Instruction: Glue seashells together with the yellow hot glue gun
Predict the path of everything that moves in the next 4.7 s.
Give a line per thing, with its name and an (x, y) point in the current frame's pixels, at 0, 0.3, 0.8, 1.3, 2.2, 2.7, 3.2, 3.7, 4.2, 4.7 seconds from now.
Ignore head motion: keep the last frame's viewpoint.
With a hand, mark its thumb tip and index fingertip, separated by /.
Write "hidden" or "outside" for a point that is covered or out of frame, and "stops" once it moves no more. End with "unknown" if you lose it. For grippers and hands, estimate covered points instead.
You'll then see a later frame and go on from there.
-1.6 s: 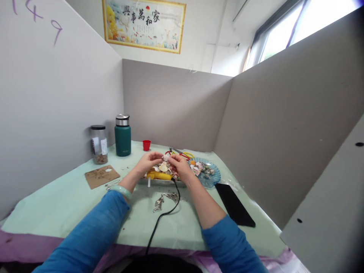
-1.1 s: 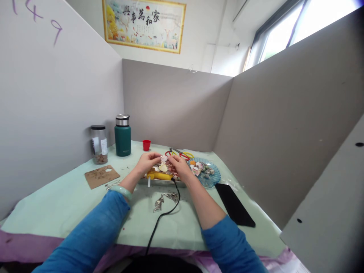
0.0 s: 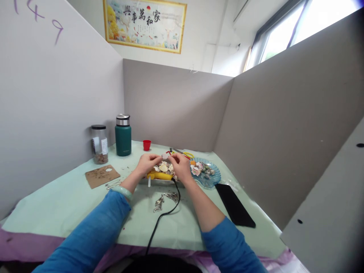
yellow hot glue gun: (159, 176) (159, 176) (159, 176) (159, 176) (159, 176) (159, 176) (159, 176) (159, 176) (161, 171) (182, 151)
small white seashell ornament: (165, 156) (165, 158) (167, 158) (169, 159) (201, 171) (203, 177) (203, 177) (203, 177) (203, 177) hidden
left hand: (163, 158)/(163, 162) (163, 161)/(163, 163) (163, 160)/(164, 162) (164, 160)/(164, 161) (162, 159)/(162, 161) (161, 159)/(161, 161) (161, 158)/(161, 162) (160, 157)/(160, 160) (156, 156)/(157, 159) (167, 170)/(170, 169)
right hand: (169, 158)/(169, 160) (167, 162)/(166, 160) (171, 158)/(171, 160) (172, 160)/(173, 160) (199, 173)/(200, 173) (205, 172)/(204, 172) (202, 178)/(204, 174) (185, 163)/(185, 164) (166, 171)/(166, 171) (178, 158)/(182, 160)

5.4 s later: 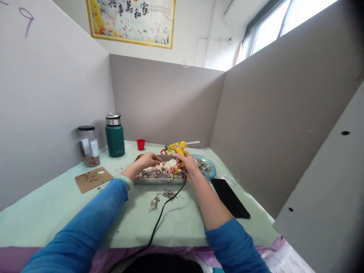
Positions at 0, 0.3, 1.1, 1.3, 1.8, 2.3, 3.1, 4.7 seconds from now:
left hand: (161, 164)/(162, 163) (161, 159)/(159, 161) (163, 170)/(163, 169) (162, 171)/(162, 169) (160, 176)/(160, 173) (159, 172)/(162, 169) (158, 160)/(160, 160) unknown

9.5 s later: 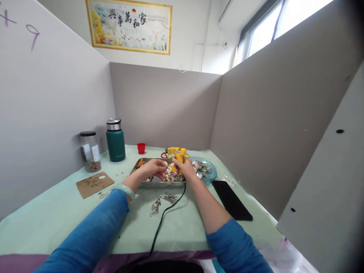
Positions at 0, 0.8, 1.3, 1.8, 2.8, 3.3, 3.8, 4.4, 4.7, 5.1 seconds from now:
left hand: (168, 169)/(166, 167) (157, 168)/(157, 168) (145, 173)/(147, 172) (153, 171)/(156, 169) (148, 169)/(150, 165) (147, 177)/(147, 173) (144, 183)/(146, 179) (154, 182)/(159, 183) (159, 175)/(161, 176) (151, 183)/(153, 183)

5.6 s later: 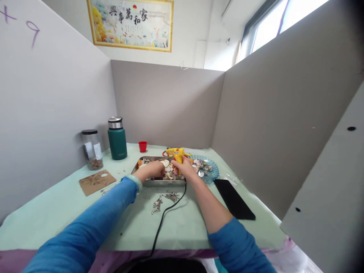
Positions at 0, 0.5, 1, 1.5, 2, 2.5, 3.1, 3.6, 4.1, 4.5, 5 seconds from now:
yellow hot glue gun: (177, 154) (178, 153) (178, 154) (179, 153) (177, 154) (176, 154) (176, 154) (176, 152) (171, 155) (169, 156) (174, 155)
small pale seashell: hidden hidden hidden (161, 165) (168, 161) (168, 162) (168, 163) (157, 157) (152, 155) (152, 156) (157, 164)
left hand: (160, 175)/(162, 176) (169, 169)/(166, 169) (161, 171)/(160, 171) (165, 167)/(162, 168) (167, 164)/(167, 163) (168, 165)/(167, 165) (169, 165)/(167, 165) (160, 158)/(157, 158) (157, 157)/(153, 156) (155, 157)/(152, 155) (156, 169)/(157, 167)
right hand: (172, 161)/(175, 161) (172, 160)/(175, 160) (172, 161)/(175, 161) (173, 160)/(175, 160) (170, 164)/(173, 161) (169, 164)/(172, 162) (169, 164)/(172, 162) (172, 159)/(172, 160) (168, 163)/(170, 166) (167, 165)/(168, 166) (169, 161)/(172, 164)

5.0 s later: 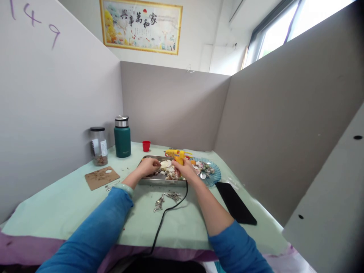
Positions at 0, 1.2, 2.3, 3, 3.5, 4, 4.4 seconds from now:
small pale seashell: (160, 164) (165, 156) (158, 156) hidden hidden hidden hidden
left hand: (159, 168)/(160, 167) (167, 158)/(165, 157) (159, 160)/(160, 158) (159, 175)/(159, 175) (164, 161)/(160, 159) (160, 158)/(159, 155) (160, 158)/(159, 158)

